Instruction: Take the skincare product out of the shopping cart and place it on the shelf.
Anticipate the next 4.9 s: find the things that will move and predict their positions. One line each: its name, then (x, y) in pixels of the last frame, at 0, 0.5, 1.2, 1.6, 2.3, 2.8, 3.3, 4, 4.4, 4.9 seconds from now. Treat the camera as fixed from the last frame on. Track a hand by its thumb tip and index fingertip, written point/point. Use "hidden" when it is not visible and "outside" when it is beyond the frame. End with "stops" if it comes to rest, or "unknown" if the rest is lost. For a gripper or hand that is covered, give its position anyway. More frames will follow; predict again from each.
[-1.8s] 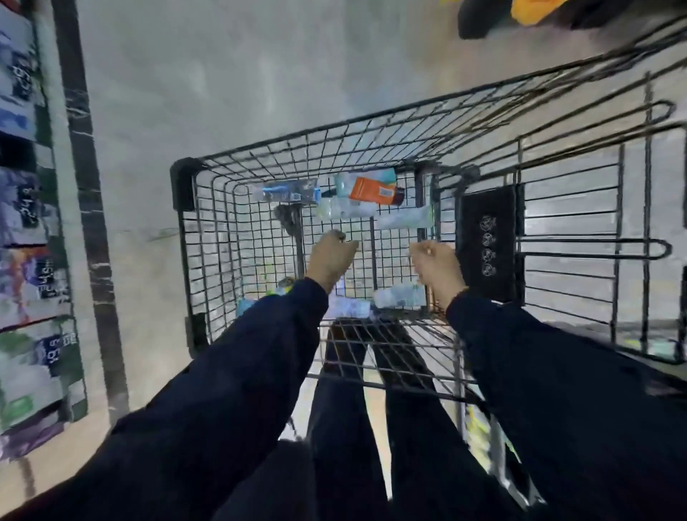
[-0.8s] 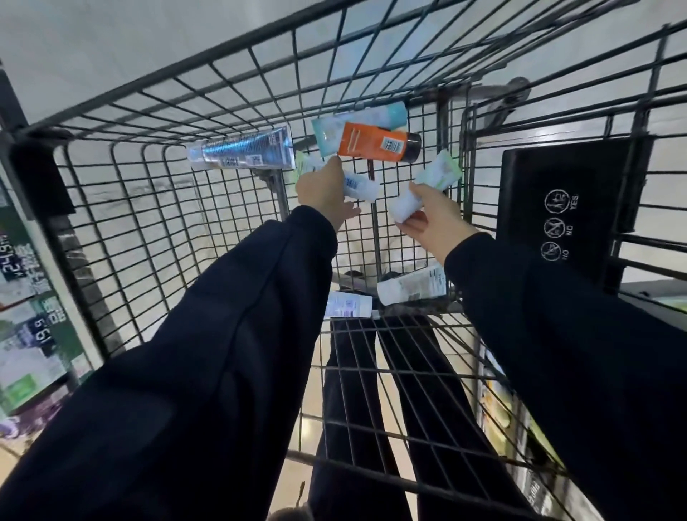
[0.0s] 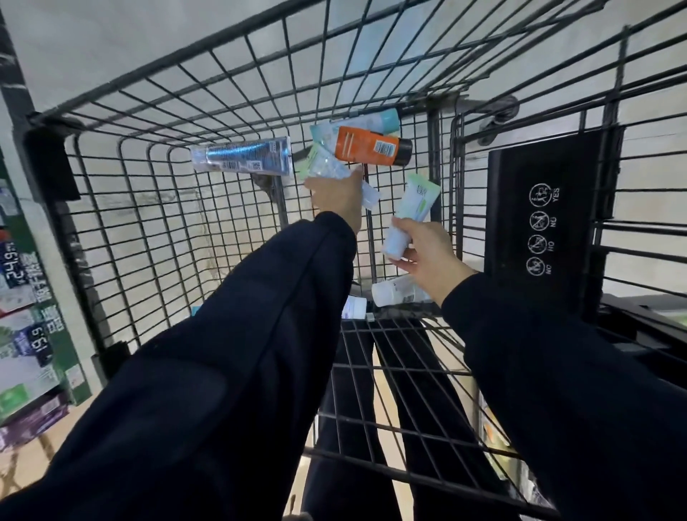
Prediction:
white and pale green skincare tube: (339, 175) (343, 206) hidden hidden hidden hidden hidden hidden hidden hidden
white and pale green skincare tube: (411, 215) (429, 221) hidden hidden hidden hidden hidden hidden hidden hidden
left hand: (363, 166)/(324, 181) (358, 216)/(356, 202) unknown
right hand: (391, 222)/(402, 226) (408, 235)/(420, 226) unknown

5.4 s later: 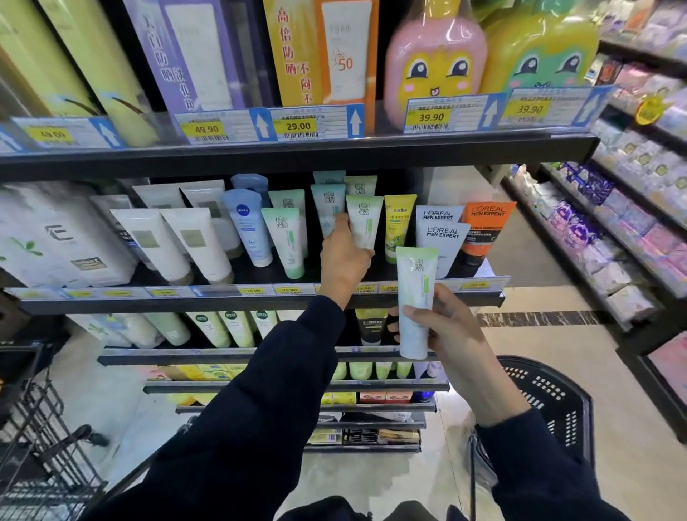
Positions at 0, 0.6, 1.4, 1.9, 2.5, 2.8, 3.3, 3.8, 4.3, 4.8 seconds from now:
white and pale green skincare tube: (364, 224) (364, 220) (354, 209) stops
white and pale green skincare tube: (415, 301) (413, 303) (396, 240) (370, 238) (378, 242) (375, 237) (373, 234) (374, 239) (375, 240) (373, 245)
left hand: (369, 253)/(354, 224) (369, 245)/(352, 225) (352, 282)/(338, 276) (326, 296)/(321, 282) (317, 298)/(313, 281) (317, 298)/(314, 280) (317, 299)/(314, 281) (317, 299)/(315, 279) (317, 299)/(315, 280) (285, 315)/(276, 291)
right hand: (406, 309)/(408, 286) (403, 312)/(405, 288) (377, 256)/(389, 233) (352, 254)/(368, 232) (352, 266)/(373, 250) (353, 261)/(370, 247) (352, 258)/(369, 249) (354, 261)/(370, 251) (353, 265)/(370, 253) (362, 318)/(371, 295)

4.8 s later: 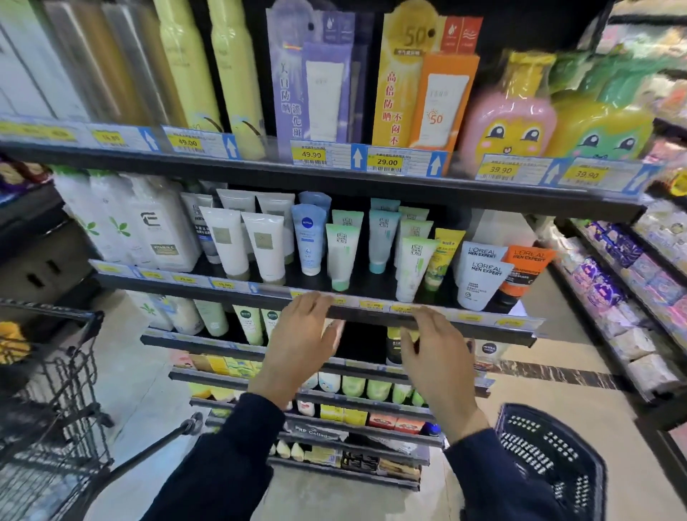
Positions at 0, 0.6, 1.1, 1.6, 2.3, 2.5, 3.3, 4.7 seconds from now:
left hand: (334, 321)/(327, 299) (150, 505)/(132, 486) outside outside outside outside outside outside
right hand: (405, 335)/(414, 315) (235, 470)/(236, 437) outside outside outside outside outside outside

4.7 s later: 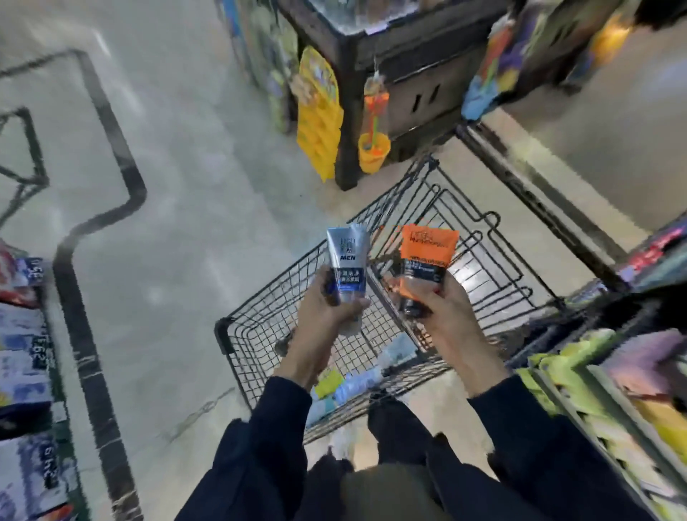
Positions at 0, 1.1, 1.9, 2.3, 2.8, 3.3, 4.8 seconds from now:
silver and blue men's face wash tube: (348, 269) outside outside outside outside outside outside
orange and black L'Oreal tube: (424, 266) outside hidden outside outside outside hidden
left hand: (370, 305)/(351, 271) outside outside outside outside outside outside
right hand: (407, 284)/(406, 268) outside outside outside outside outside unknown

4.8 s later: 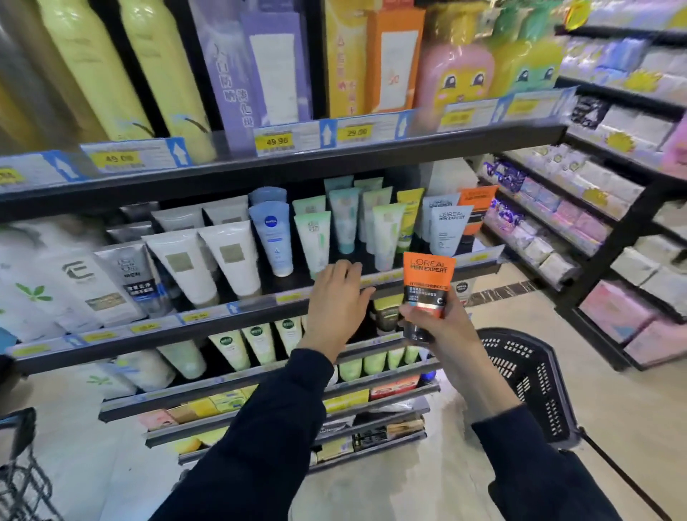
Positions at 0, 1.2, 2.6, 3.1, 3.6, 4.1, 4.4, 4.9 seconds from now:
orange and black L'Oreal tube: (425, 293) (500, 209) (487, 223) stops
left hand: (367, 290)/(353, 270) (398, 283)/(384, 272) (391, 293)/(375, 274) (279, 396)/(259, 381) outside outside outside outside
right hand: (400, 311)/(415, 288) (476, 228)/(498, 208) (464, 300)/(473, 272) (321, 393)/(312, 360) outside outside outside outside

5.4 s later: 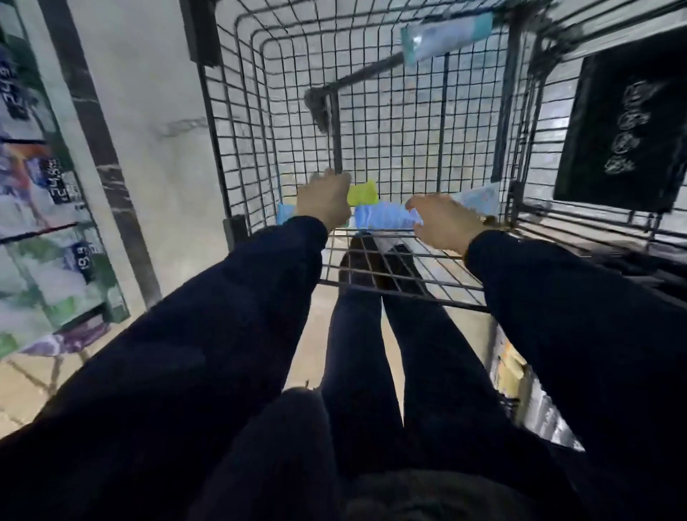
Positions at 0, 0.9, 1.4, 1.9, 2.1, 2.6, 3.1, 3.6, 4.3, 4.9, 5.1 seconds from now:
yellow tube with green cap: (360, 194) (362, 178) (441, 143) outside outside outside outside outside outside outside outside
light blue Nivea tube: (384, 217) (413, 206) (596, 204) outside outside outside outside outside outside outside outside
left hand: (332, 203)/(342, 187) (361, 184)/(363, 183) (485, 257)/(481, 171) outside outside outside outside outside outside outside outside
right hand: (418, 224)/(411, 212) (421, 224)/(413, 207) (546, 269)/(544, 198) outside outside outside outside outside outside outside outside

